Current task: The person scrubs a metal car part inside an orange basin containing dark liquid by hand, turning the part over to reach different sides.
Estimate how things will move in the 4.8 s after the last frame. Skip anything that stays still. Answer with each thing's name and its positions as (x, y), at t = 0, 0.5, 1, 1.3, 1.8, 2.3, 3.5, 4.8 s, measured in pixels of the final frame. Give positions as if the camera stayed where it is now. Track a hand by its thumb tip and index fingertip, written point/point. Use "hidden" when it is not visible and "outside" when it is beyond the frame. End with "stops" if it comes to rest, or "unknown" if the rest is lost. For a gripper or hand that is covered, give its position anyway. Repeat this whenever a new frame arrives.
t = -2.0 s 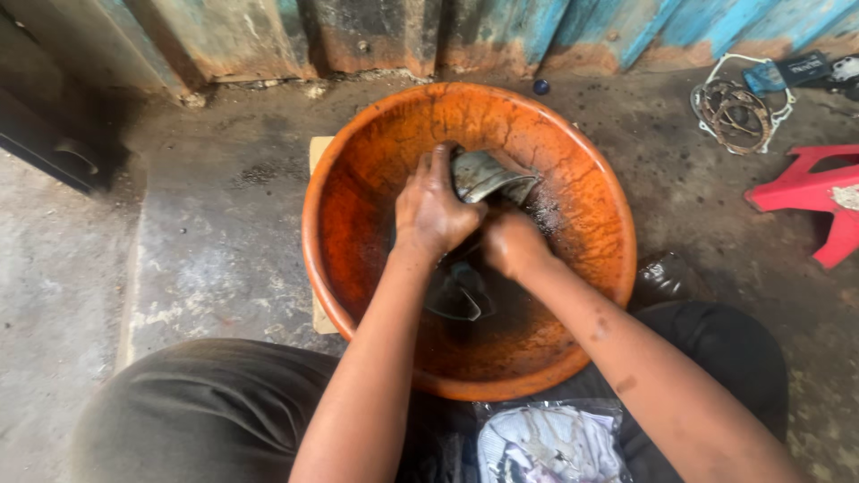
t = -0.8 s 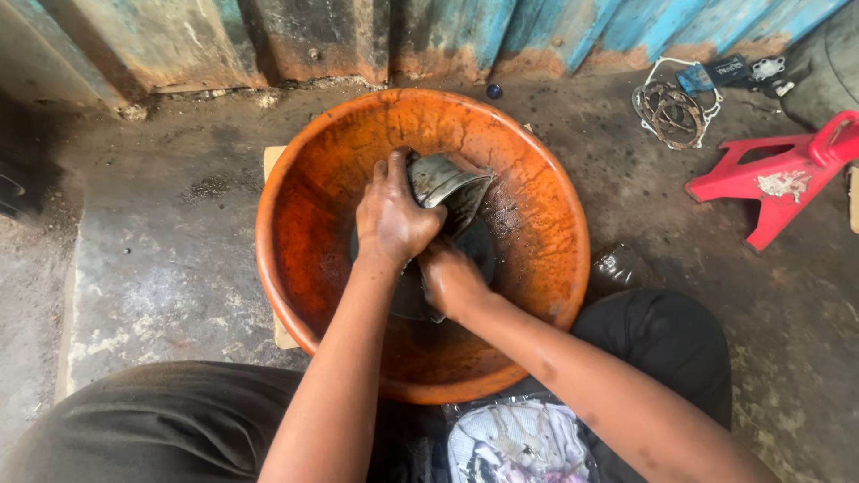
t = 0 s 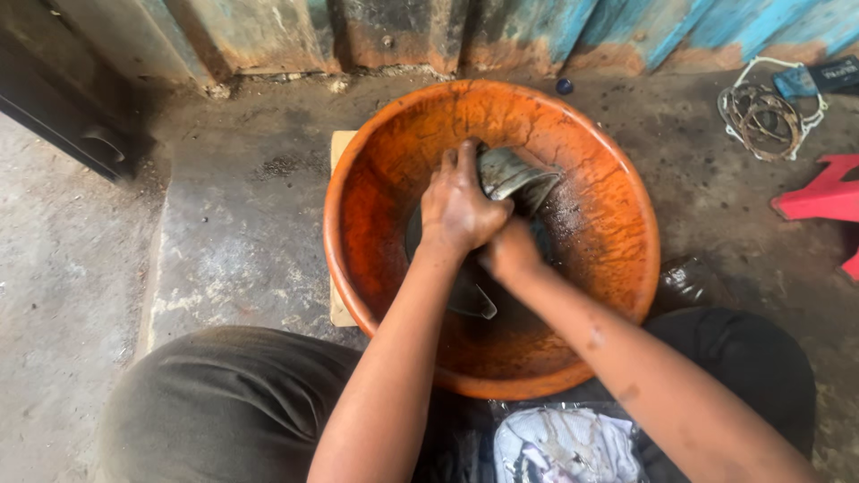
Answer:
right hand: (487, 248)/(486, 226) (492, 217)/(498, 218) (496, 226)/(498, 216) (494, 228)/(496, 213) (493, 232)/(496, 226) (498, 230)/(501, 223) (507, 224)/(506, 216) (491, 261)/(485, 247)

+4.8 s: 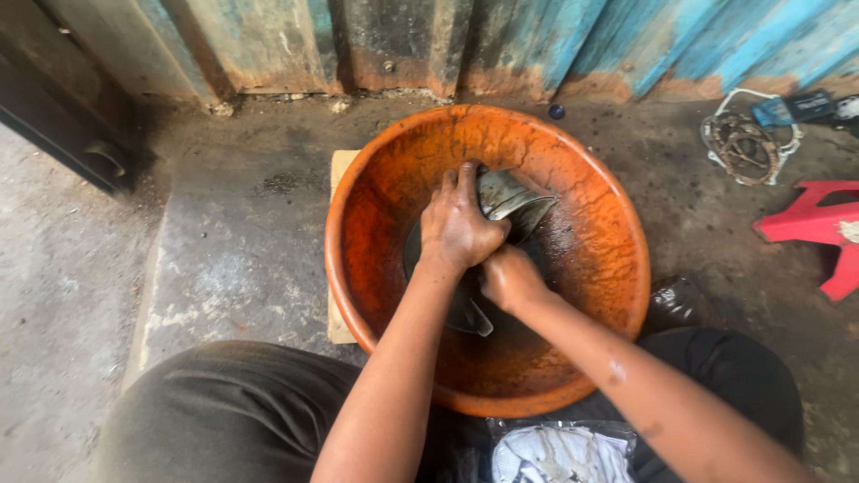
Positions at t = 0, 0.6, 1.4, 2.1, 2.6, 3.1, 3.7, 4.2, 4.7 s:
grey metal engine cover: (507, 208) (509, 201) (494, 183) (538, 183) (535, 206) (514, 186) (506, 193) stops
thin metal-handled brush: hidden hidden hidden (612, 155) (605, 189) (618, 154) (506, 218) (496, 218) hidden
left hand: (502, 225)/(474, 162) (506, 222)/(474, 157) (484, 213)/(441, 165) (480, 208)/(483, 153) (501, 208)/(511, 147) (480, 187)/(462, 128) (491, 218)/(473, 145) stops
right hand: (490, 278)/(485, 264) (485, 257)/(487, 247) (508, 261)/(501, 224) (578, 193)/(563, 183) (587, 189)/(588, 184) (616, 172)/(616, 162) (515, 238)/(507, 219) (512, 245)/(493, 229) (503, 276)/(480, 242)

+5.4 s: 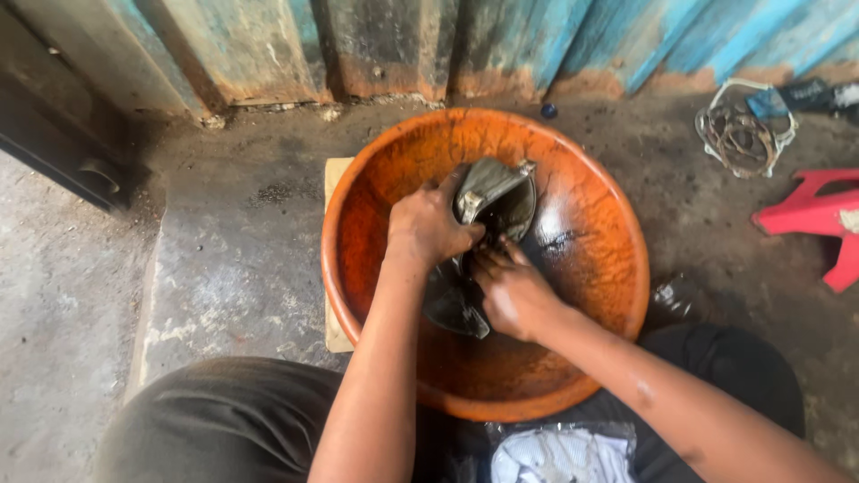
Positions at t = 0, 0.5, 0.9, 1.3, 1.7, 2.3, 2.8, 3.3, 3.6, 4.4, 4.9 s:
grey metal engine cover: (493, 207) (493, 217) (498, 223) (502, 218) (499, 217) (487, 197) (486, 199) (484, 201) (489, 197) (485, 194) (474, 204)
left hand: (482, 232)/(461, 156) (478, 242)/(458, 174) (499, 247)/(453, 176) (494, 248)/(455, 174) (488, 248)/(452, 171) (454, 218)/(435, 156) (454, 219)/(429, 163) (452, 221)/(428, 170) (456, 219)/(432, 169) (451, 225)/(430, 176) (425, 206)/(423, 160)
right hand: (502, 286)/(496, 274) (499, 291)/(474, 266) (493, 277)/(480, 269) (506, 284)/(490, 274) (527, 277)/(523, 273) (496, 264)/(486, 253) (493, 270)/(482, 244) (486, 285)/(485, 267) (480, 287)/(478, 273) (477, 300)/(476, 274) (528, 261)/(532, 243)

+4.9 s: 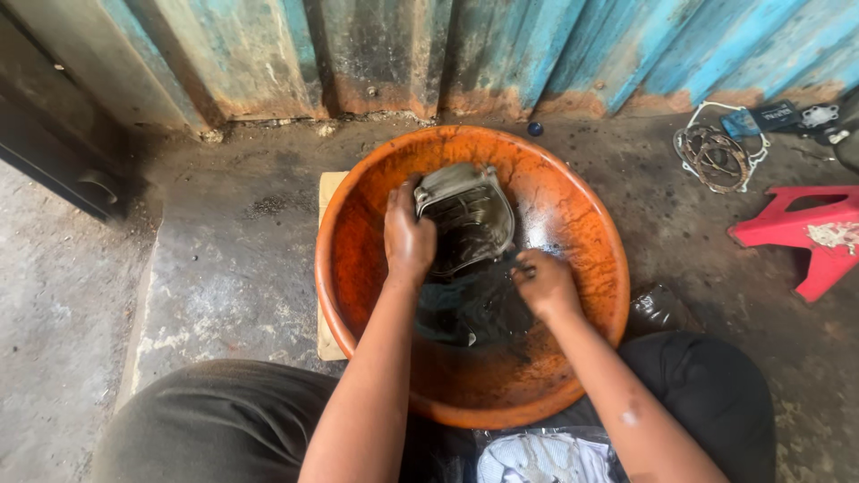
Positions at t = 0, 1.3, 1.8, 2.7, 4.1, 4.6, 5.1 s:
grey metal engine cover: (463, 219) (496, 206) (478, 208) (467, 205) stops
left hand: (417, 220)/(416, 178) (453, 222)/(461, 163) (462, 222)/(433, 164) (455, 209)/(419, 168) stops
right hand: (514, 273)/(519, 257) (549, 246)/(550, 192) (539, 227)/(551, 208) (503, 233)/(490, 224) (521, 345)/(496, 336) (517, 283)/(497, 250) (517, 286)/(503, 258)

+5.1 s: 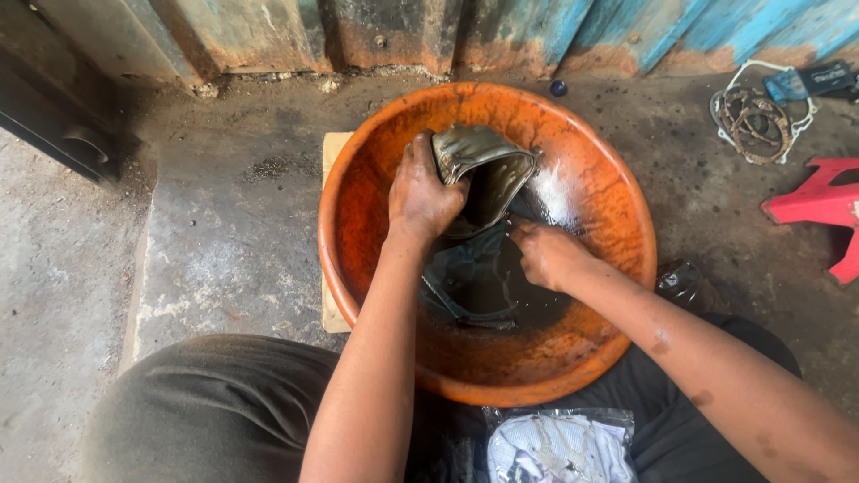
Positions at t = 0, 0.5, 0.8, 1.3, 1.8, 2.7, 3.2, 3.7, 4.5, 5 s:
grey metal engine cover: (479, 177) (480, 179) (480, 181) (484, 176) (485, 176) (483, 178) (479, 177) (480, 177) (425, 120) (428, 125)
left hand: (463, 179)/(427, 129) (463, 181)/(426, 130) (460, 178)/(425, 129) (465, 178)/(427, 127) (463, 179)/(430, 130) (462, 181)/(428, 133) (461, 180)/(424, 128) (462, 176)/(421, 127) (397, 130)/(350, 94) (409, 133)/(363, 112)
right hand: (530, 263)/(515, 232) (544, 291)/(516, 252) (539, 284)/(512, 269) (561, 231)/(553, 223) (628, 194)/(620, 206) (538, 282)/(518, 240) (505, 349)/(472, 338) (432, 286)/(418, 255) (453, 249)/(446, 219) (454, 250)/(448, 233)

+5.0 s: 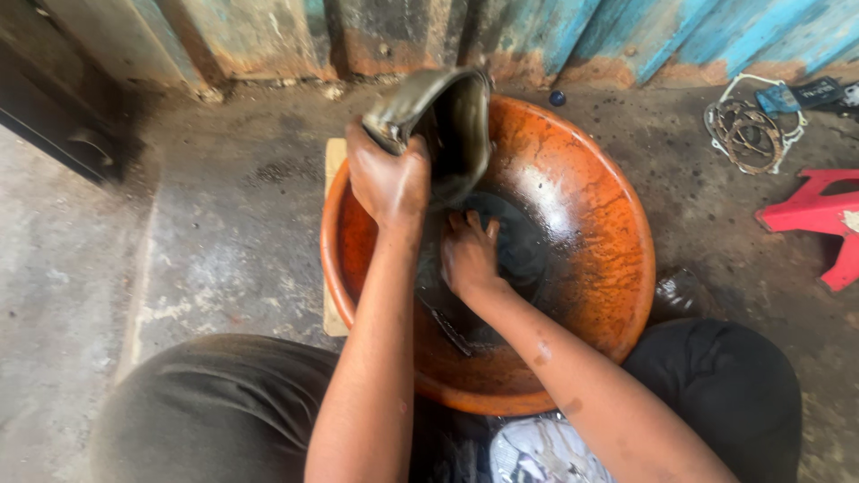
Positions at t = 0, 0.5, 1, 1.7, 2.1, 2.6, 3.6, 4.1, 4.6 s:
grey metal engine cover: (432, 131) (430, 122) (418, 119) (414, 125) (442, 133) (444, 142) (445, 149) stops
thin metal-handled brush: hidden (450, 209) (435, 224) (436, 255) hidden hidden hidden hidden hidden
left hand: (414, 140)/(368, 119) (412, 132)/(362, 104) (398, 134)/(355, 108) (393, 136)/(346, 108) (422, 142)/(368, 108) (424, 144)/(382, 115) (429, 151)/(379, 119) stops
right hand: (455, 254)/(449, 237) (460, 267)/(445, 228) (460, 292)/(427, 248) (481, 306)/(445, 299) (504, 244)/(495, 234) (557, 212)/(523, 220) (531, 219)/(517, 218) (514, 226)/(509, 217) (475, 259)/(480, 216)

